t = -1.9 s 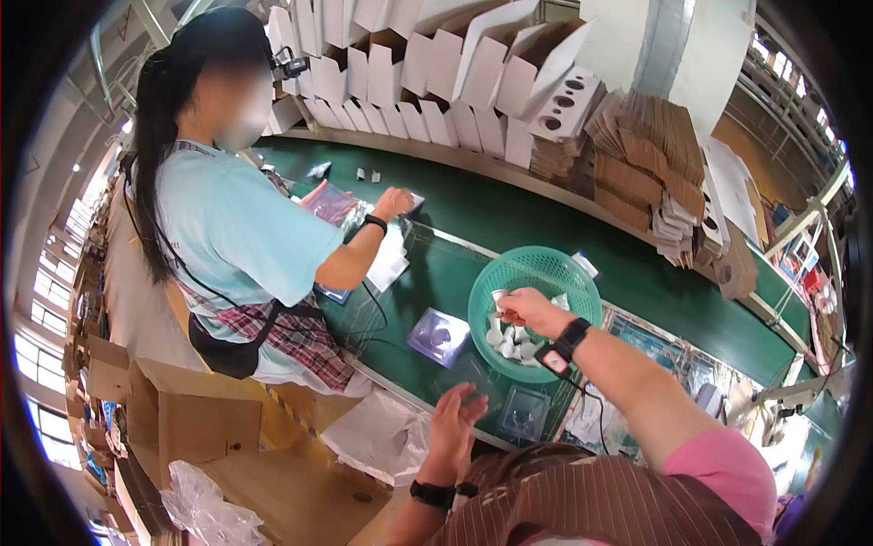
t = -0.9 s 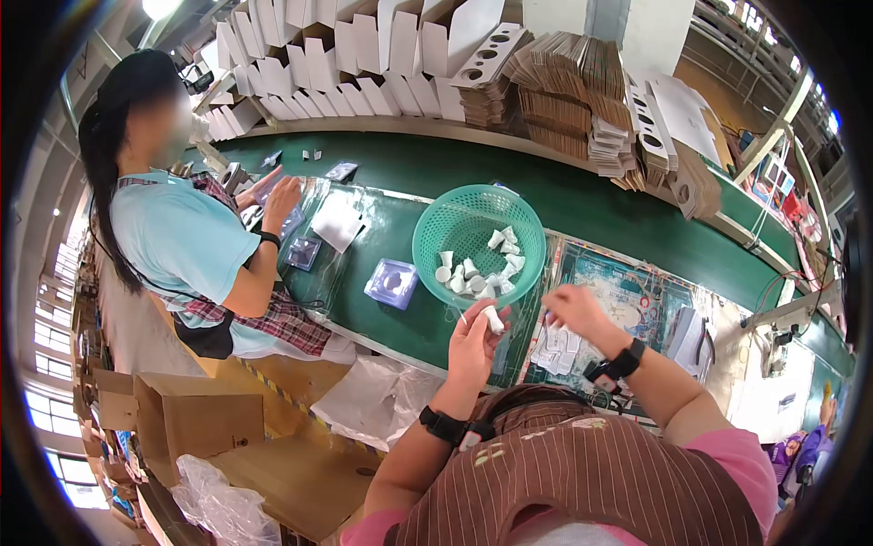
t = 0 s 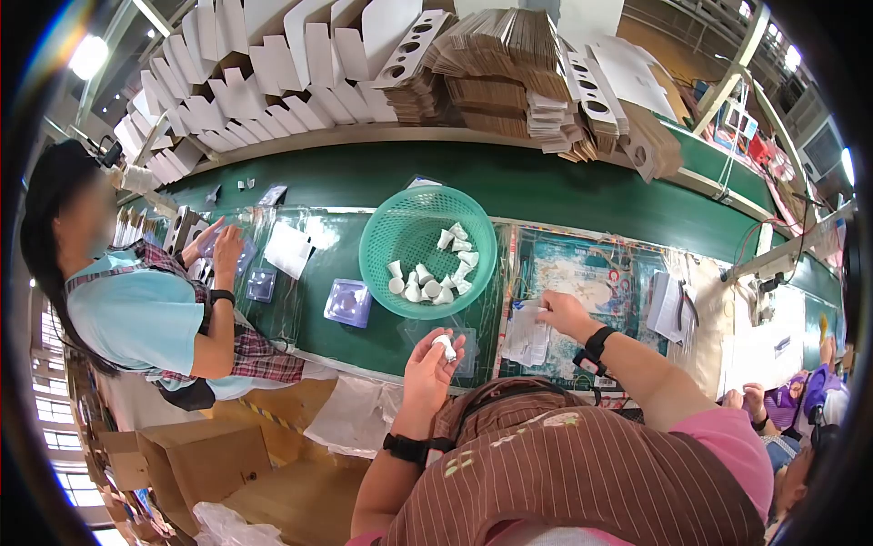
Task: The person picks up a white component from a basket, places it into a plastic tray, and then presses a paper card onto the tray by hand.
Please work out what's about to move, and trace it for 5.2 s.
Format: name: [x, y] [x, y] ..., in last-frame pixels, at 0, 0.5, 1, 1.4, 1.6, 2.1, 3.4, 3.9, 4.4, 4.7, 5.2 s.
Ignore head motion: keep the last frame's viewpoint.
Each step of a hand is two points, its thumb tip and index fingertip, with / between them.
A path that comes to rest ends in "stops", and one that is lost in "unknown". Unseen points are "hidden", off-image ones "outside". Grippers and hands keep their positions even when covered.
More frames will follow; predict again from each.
white plastic component: [445, 347] [464, 345] [494, 333] [523, 227] [557, 191] [542, 213] [542, 213] [542, 213] [542, 213] hidden hidden
clear plastic tray: [439, 344] [459, 343] [493, 328] [524, 221] [558, 187] [542, 211] [542, 211] [542, 211] [542, 211] hidden hidden
printed paper card: [528, 325] [536, 297] [494, 330] [531, 262] [544, 212] [486, 182] stops
clear plastic tray: [462, 355] [462, 355] [462, 355] hidden hidden hidden hidden hidden hidden [435, 360] [400, 356]
left hand: [438, 345]/[442, 332] [450, 337]/[462, 329] [484, 331]/[495, 324] [459, 328]/[459, 321] [423, 350]/[414, 346] unknown
right hand: [540, 319]/[547, 306] [553, 292]/[556, 299] [515, 305]/[525, 301] [550, 233]/[549, 241] [567, 197]/[568, 200] unknown

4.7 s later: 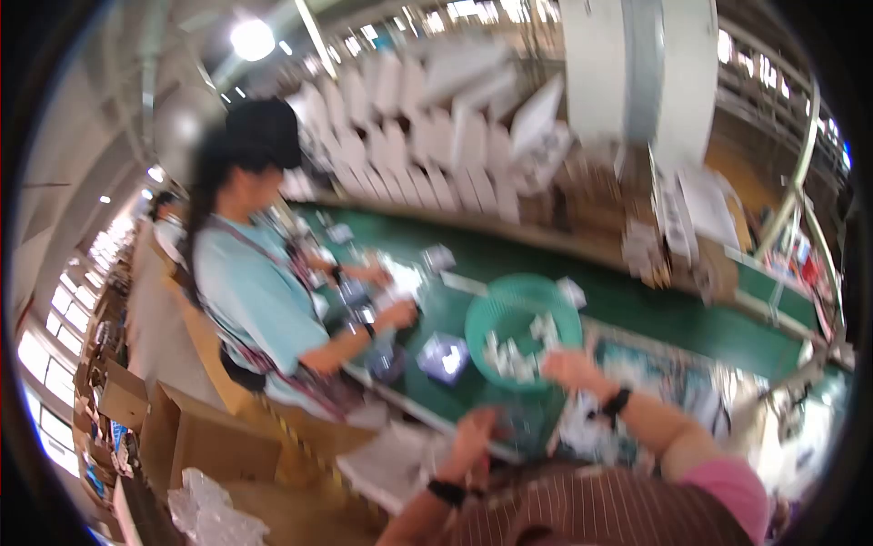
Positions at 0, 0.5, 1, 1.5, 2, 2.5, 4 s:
white plastic component: hidden [525, 364] [528, 373] [534, 403] [498, 427] [493, 433] hidden
clear plastic tray: [507, 420] [481, 417] [478, 385] [527, 397] [499, 414] [498, 418] [554, 392]
printed paper card: hidden hidden hidden [585, 407] [587, 413] [589, 411] [561, 387]
left hand: [492, 416]/[502, 414] [467, 400]/[477, 398] [472, 379]/[479, 370] [517, 379]/[526, 368] [514, 413]/[515, 402] [511, 419]/[514, 409] [560, 404]/[565, 410]
right hand: [545, 374]/[545, 375] [513, 342]/[517, 340] [508, 342]/[506, 343] [588, 375]/[596, 372] [597, 416]/[605, 405] [600, 410]/[610, 402] [579, 389]/[588, 389]

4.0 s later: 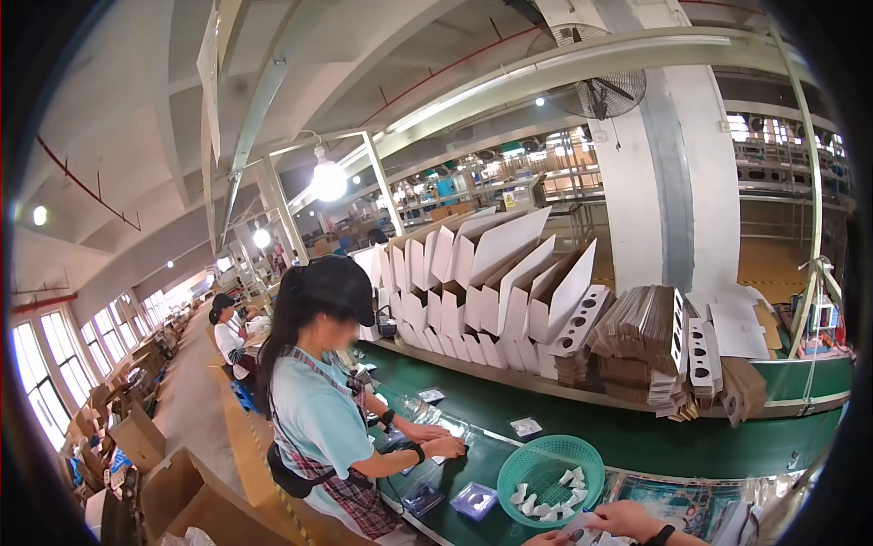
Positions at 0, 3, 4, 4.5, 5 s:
clear plastic tray: [578, 530] [641, 453] [641, 453] [641, 453] hidden
printed paper card: [582, 524] [624, 450] stops
white plastic component: hidden hidden [530, 495] [523, 500] [548, 521]
clear plastic tray: hidden outside [497, 535] [498, 509] [542, 523]
left hand: [571, 537]/[577, 541] outside [484, 531]/[496, 532] [494, 510]/[505, 505] [537, 515]/[549, 509]
right hand: [591, 523]/[601, 524] [555, 533]/[557, 535] [542, 491]/[530, 492] [525, 506]/[531, 499] [584, 528]/[590, 519]

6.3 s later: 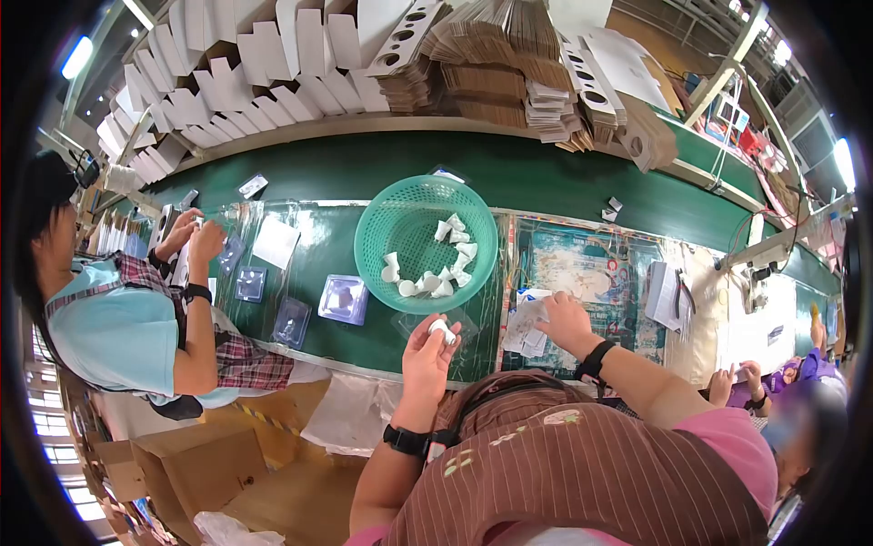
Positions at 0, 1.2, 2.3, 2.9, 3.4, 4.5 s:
white plastic component: [442, 330] [457, 338] [537, 211] [495, 183] [495, 183] hidden
clear plastic tray: [435, 329] [451, 329] [538, 207] [494, 180] [494, 180] hidden
printed paper card: [531, 313] [572, 292] [536, 188] [395, 182] stops
stack of bluish plastic trays: [344, 299] [344, 299] [344, 299] [344, 299] [430, 364] [443, 360]
left hand: [438, 332]/[436, 318] [449, 335]/[454, 324] [459, 314]/[472, 309] [341, 303]/[352, 305] [418, 370]/[407, 364] [435, 365]/[400, 340]
right hand: [539, 326]/[549, 303] [572, 287]/[575, 295] [557, 191]/[554, 199] [553, 185]/[551, 187] [477, 328]/[470, 312] [445, 342]/[445, 338]

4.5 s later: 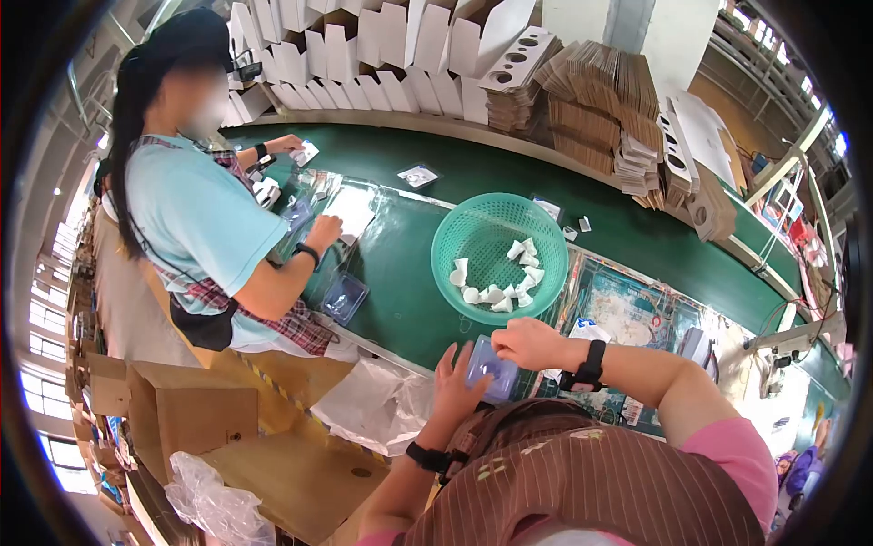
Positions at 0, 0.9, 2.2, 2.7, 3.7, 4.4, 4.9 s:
white plastic component: hidden [496, 293] [508, 340] [505, 348] [500, 358] [502, 350] [566, 359]
clear plastic tray: [487, 364] [477, 316] [500, 342] [497, 350] [492, 356] [496, 344] [568, 352]
left hand: [482, 373]/[457, 341] [465, 312]/[471, 295] [508, 344]/[512, 333] [509, 352]/[513, 343] [509, 363]/[518, 360] [506, 347]/[510, 334] [564, 340]/[568, 342]
right hand: [501, 353]/[501, 350] [505, 298]/[503, 283] [593, 346]/[606, 340] [593, 349]/[606, 342] [608, 358]/[619, 343] [602, 358]/[613, 348] [599, 344]/[608, 340]

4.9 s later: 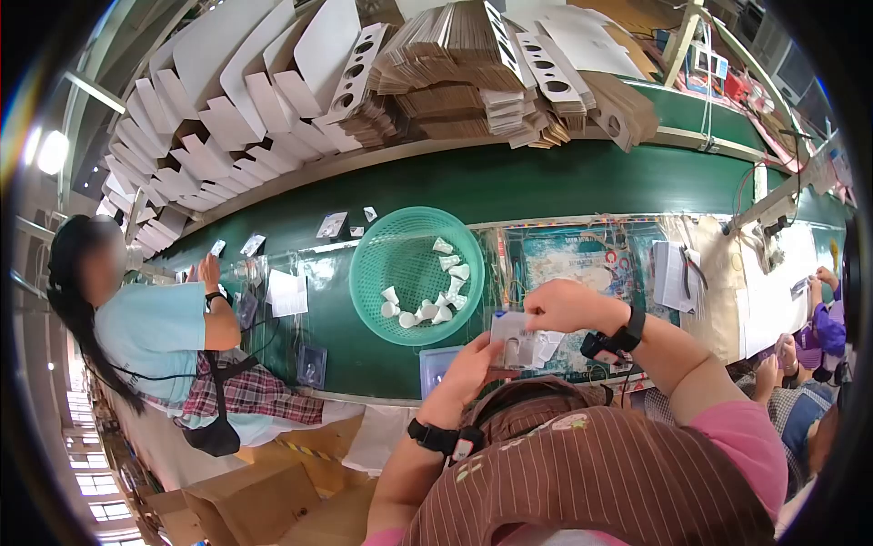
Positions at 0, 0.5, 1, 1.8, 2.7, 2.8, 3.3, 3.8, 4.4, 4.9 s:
stack of bluish plastic trays: [439, 369] [439, 369] [439, 369] [463, 393] [440, 380] [437, 382] [428, 375] stops
white plastic component: [513, 349] [527, 277] [507, 198] [507, 198] [507, 198] [507, 198] [507, 198] hidden hidden hidden
clear plastic tray: [511, 343] [528, 272] [506, 197] [506, 197] [506, 197] [506, 197] [506, 197] hidden hidden hidden
printed paper card: [513, 334] [518, 264] [425, 217] stops
white plastic component: hidden hidden hidden hidden [441, 312] [441, 312] [442, 302] [445, 340] [466, 355] [453, 371]
clear plastic tray: hidden hidden hidden hidden [438, 377] [435, 378] [414, 377] [445, 347] [463, 359] [443, 365]
left hand: [498, 336]/[508, 332] [466, 332]/[471, 320] [443, 370]/[439, 365] [452, 386]/[439, 383] [442, 384]/[418, 366] [445, 387]/[429, 365] [411, 384]/[415, 369] [431, 346]/[438, 325] [455, 354]/[456, 335] [448, 369]/[447, 357]
right hand: [532, 329]/[543, 318] [540, 244]/[538, 252] [565, 169]/[562, 169] [465, 386]/[465, 382] [452, 361]/[457, 358] [446, 360]/[452, 360] [447, 298]/[442, 291] [465, 344]/[456, 330] [515, 325]/[514, 307] [559, 326]/[567, 301]

